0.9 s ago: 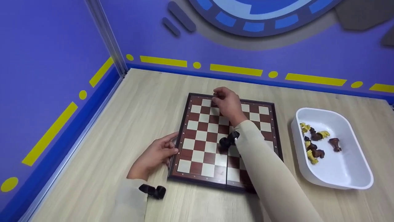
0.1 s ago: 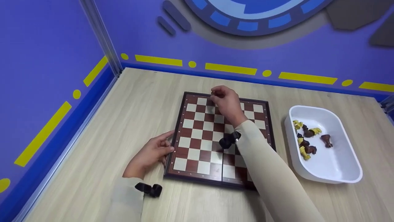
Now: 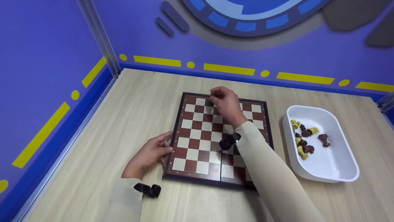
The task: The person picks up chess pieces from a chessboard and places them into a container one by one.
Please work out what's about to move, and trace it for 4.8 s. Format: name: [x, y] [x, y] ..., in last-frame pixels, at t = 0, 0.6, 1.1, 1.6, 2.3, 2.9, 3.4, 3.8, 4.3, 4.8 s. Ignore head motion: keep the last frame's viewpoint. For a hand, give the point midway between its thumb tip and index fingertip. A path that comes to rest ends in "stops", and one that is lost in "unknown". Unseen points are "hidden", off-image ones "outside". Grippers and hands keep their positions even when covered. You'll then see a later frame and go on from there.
dark brown chess piece: [212, 98] [223, 104] [233, 110] [242, 114] [258, 119] [277, 121] [293, 122] [307, 125] [322, 129] [312, 136]
right hand: [212, 97] [224, 100] [235, 106] [244, 111] [261, 115] [280, 117] [298, 118] [311, 121] [327, 125] [324, 129]

